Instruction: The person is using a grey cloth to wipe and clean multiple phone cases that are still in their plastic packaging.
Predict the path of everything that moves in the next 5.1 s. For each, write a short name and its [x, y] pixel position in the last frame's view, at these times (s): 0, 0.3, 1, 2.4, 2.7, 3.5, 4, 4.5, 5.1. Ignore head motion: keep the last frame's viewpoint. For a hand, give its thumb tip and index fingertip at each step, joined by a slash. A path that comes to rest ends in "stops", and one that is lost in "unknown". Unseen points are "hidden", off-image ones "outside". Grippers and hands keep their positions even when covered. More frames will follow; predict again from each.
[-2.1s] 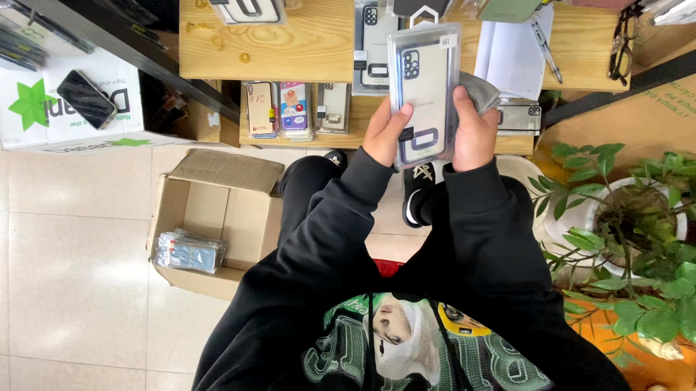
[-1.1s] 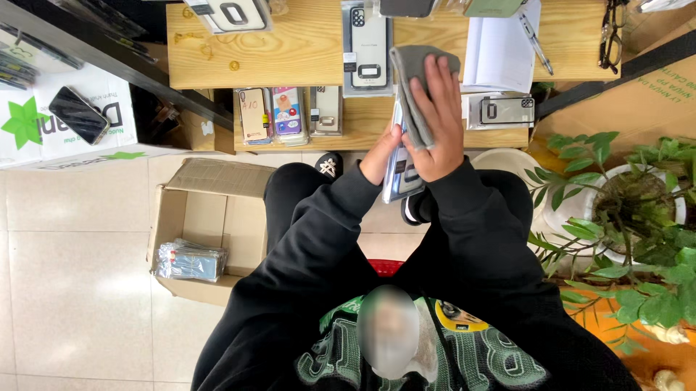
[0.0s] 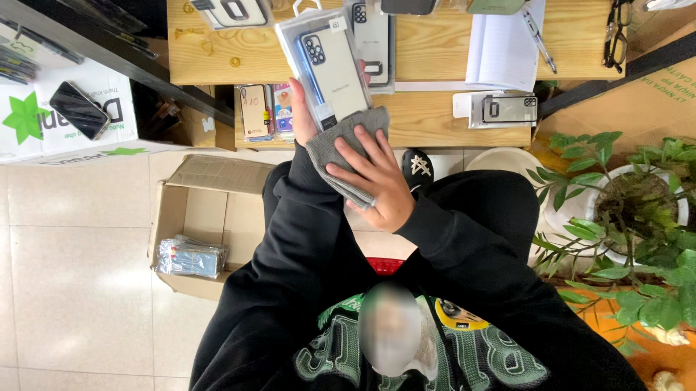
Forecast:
blue-rimmed phone case in clear plastic packaging: [329, 78] [329, 86] [409, 160] [353, 106] [413, 131] [411, 148] [402, 127] [394, 146] [360, 101]
grey cloth: [348, 150] [402, 130] [430, 94] [414, 169] [452, 124] [446, 106] [450, 100] [426, 96] [367, 162]
left hand: [290, 81]/[348, 59] [297, 82]/[339, 54] [413, 139]/[427, 100] [332, 99]/[341, 66] [411, 136]/[418, 84] [412, 141]/[425, 92] [396, 133]/[401, 88] [393, 134]/[413, 98] [323, 93]/[368, 75]
right hand: [345, 196]/[327, 167] [437, 132]/[412, 120] [435, 131]/[432, 80] [444, 166]/[420, 134] [458, 161]/[457, 103] [447, 134]/[442, 91] [466, 105]/[454, 81] [415, 137]/[421, 87] [345, 209]/[334, 172]

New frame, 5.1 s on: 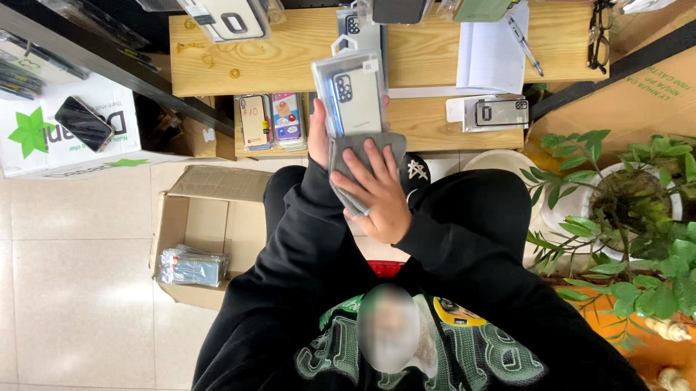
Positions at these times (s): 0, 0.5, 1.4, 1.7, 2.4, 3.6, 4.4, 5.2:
blue-rimmed phone case in clear plastic packaging: [353, 109] [356, 116] [356, 92] [334, 103] [394, 137] [328, 91] [335, 106] [334, 110]
grey cloth: [361, 165] [427, 144] [363, 139] [358, 173] [437, 109] [399, 158] [411, 145] [382, 141]
left hand: [318, 102]/[360, 84] [328, 106]/[366, 83] [317, 96]/[372, 81] [290, 92]/[347, 66] [367, 113]/[401, 99] [288, 78]/[333, 50] [308, 104]/[329, 79] [309, 100]/[356, 84]
right hand: [342, 212]/[330, 176] [455, 152]/[435, 107] [344, 184]/[334, 145] [351, 209]/[336, 183] [449, 124]/[436, 78] [410, 152]/[391, 123] [410, 180]/[407, 134] [363, 189]/[372, 144]

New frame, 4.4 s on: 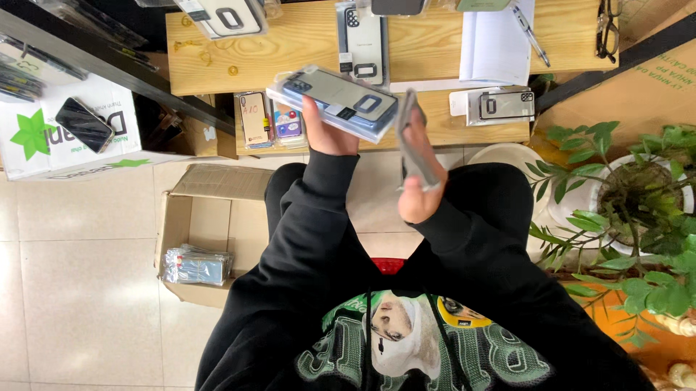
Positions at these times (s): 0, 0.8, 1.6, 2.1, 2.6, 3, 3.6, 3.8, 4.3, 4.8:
blue-rimmed phone case in clear plastic packaging: [335, 102] [334, 106] [384, 179] [389, 84] [337, 93] [389, 137] [399, 139] [401, 147] [401, 135] [411, 132]
grey cloth: [413, 141] [384, 137] [410, 97] [384, 134] [363, 166] [412, 117] [427, 130] [434, 125] [442, 110] [444, 117]
left hand: [307, 101]/[329, 74] [309, 97]/[357, 79] [381, 132]/[411, 114] [356, 117]/[384, 96] [312, 88]/[330, 61] [394, 128]/[402, 79] [402, 157]/[407, 91] [402, 163]/[409, 94] [401, 157]/[403, 92] [411, 173]/[410, 106]
right hand: [413, 177]/[409, 130] [364, 187]/[373, 141] [383, 138]/[399, 80] [353, 182]/[358, 129] [372, 186]/[350, 154] [421, 161]/[405, 96] [434, 164]/[414, 110] [442, 152]/[423, 104] [472, 119]/[441, 82] [453, 131]/[428, 95]

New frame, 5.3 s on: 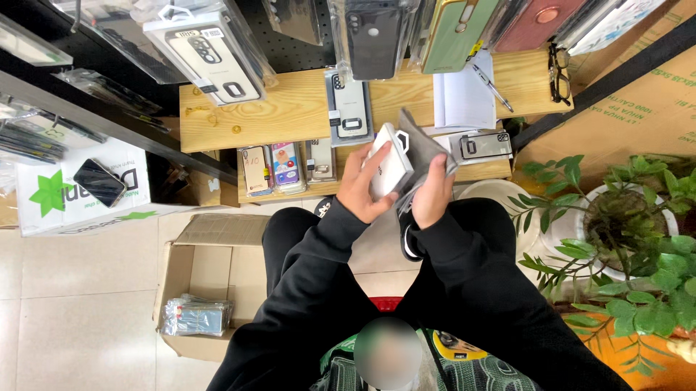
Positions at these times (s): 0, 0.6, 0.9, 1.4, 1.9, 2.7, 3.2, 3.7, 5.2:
blue-rimmed phone case in clear plastic packaging: [389, 165] [391, 173] [380, 167] [324, 156] [348, 166] [297, 127] [377, 155] [373, 153] [369, 139]
grey cloth: [424, 150] [411, 143] [403, 158] [369, 201] [355, 132] [367, 193] [421, 119] [408, 109] [418, 127]
left hand: [397, 197]/[387, 145] [402, 207]/[394, 156] [393, 197]/[379, 146] [308, 156]/[308, 121] [330, 148]/[352, 134] [255, 119]/[300, 90] [351, 133]/[363, 118] [349, 132]/[353, 115] [330, 131]/[365, 123]
right hand: [441, 162]/[437, 154] [430, 150]/[397, 144] [402, 159]/[380, 162] [372, 182]/[377, 186] [338, 171]/[330, 128] [388, 201]/[381, 197] [438, 122]/[416, 88] [417, 121]/[405, 83] [422, 134]/[410, 100]

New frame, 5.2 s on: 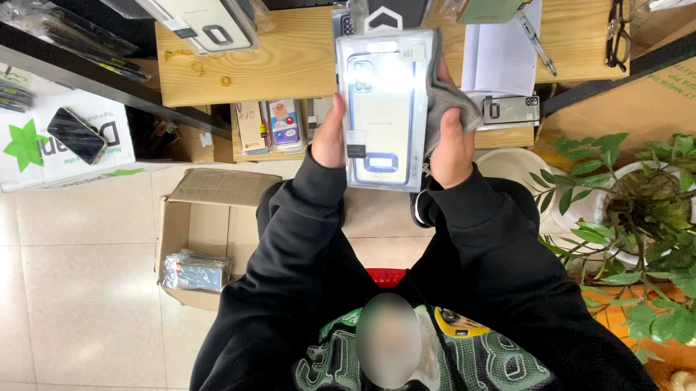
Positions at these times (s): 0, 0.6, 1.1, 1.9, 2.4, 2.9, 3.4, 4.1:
blue-rimmed phone case in clear plastic packaging: [384, 109] [393, 141] [337, 88] [384, 145] [333, 85] [375, 110] [368, 86] [321, 94]
grey cloth: [448, 100] [450, 100] [376, 187] [415, 90] [355, 161] [443, 105] [375, 131] [351, 163]
left hand: [336, 95]/[380, 85] [370, 106]/[402, 108] [319, 97]/[344, 86] [381, 128]/[421, 122] [303, 97]/[346, 65] [384, 110]/[365, 62] [339, 105]/[354, 62] [310, 80]/[294, 47]
right hand: [454, 111]/[440, 62] [448, 157]/[440, 90] [386, 241]/[354, 193] [398, 152]/[397, 83] [341, 205]/[327, 164] [463, 136]/[438, 70] [387, 165]/[361, 133] [365, 192]/[344, 166]

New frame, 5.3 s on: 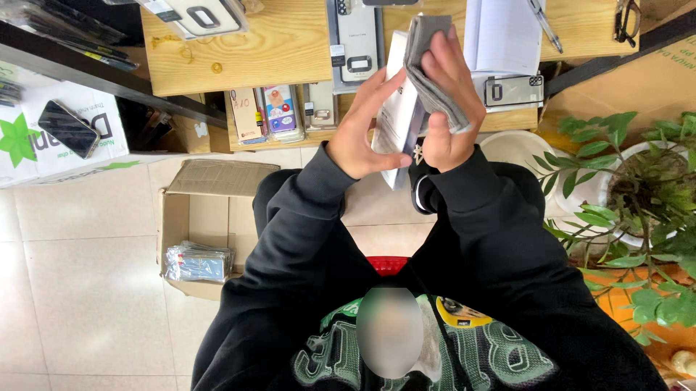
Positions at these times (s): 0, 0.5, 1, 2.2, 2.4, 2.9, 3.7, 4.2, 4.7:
blue-rimmed phone case in clear plastic packaging: [400, 111] [365, 142] [311, 95] [307, 100] [302, 102] [334, 116] [297, 88] [339, 110] [339, 76]
grey cloth: [432, 71] [365, 98] [338, 149] [394, 157] [387, 160] [411, 111] [391, 134] [416, 115] [395, 115]
left hand: [412, 161]/[400, 76] [335, 83]/[360, 57] [268, 57]/[295, 48] [230, 121]/[233, 54] [248, 139]/[218, 65] [298, 164]/[264, 76] [264, 109]/[214, 67] [298, 147]/[265, 71] [300, 72]/[342, 43]
right hand: [438, 115]/[427, 60] [368, 139]/[356, 97] [343, 174]/[329, 158] [397, 174]/[400, 119] [410, 167]/[405, 124] [431, 102]/[406, 75] [427, 112]/[402, 99] [413, 96]/[398, 84] [372, 144]/[383, 119]

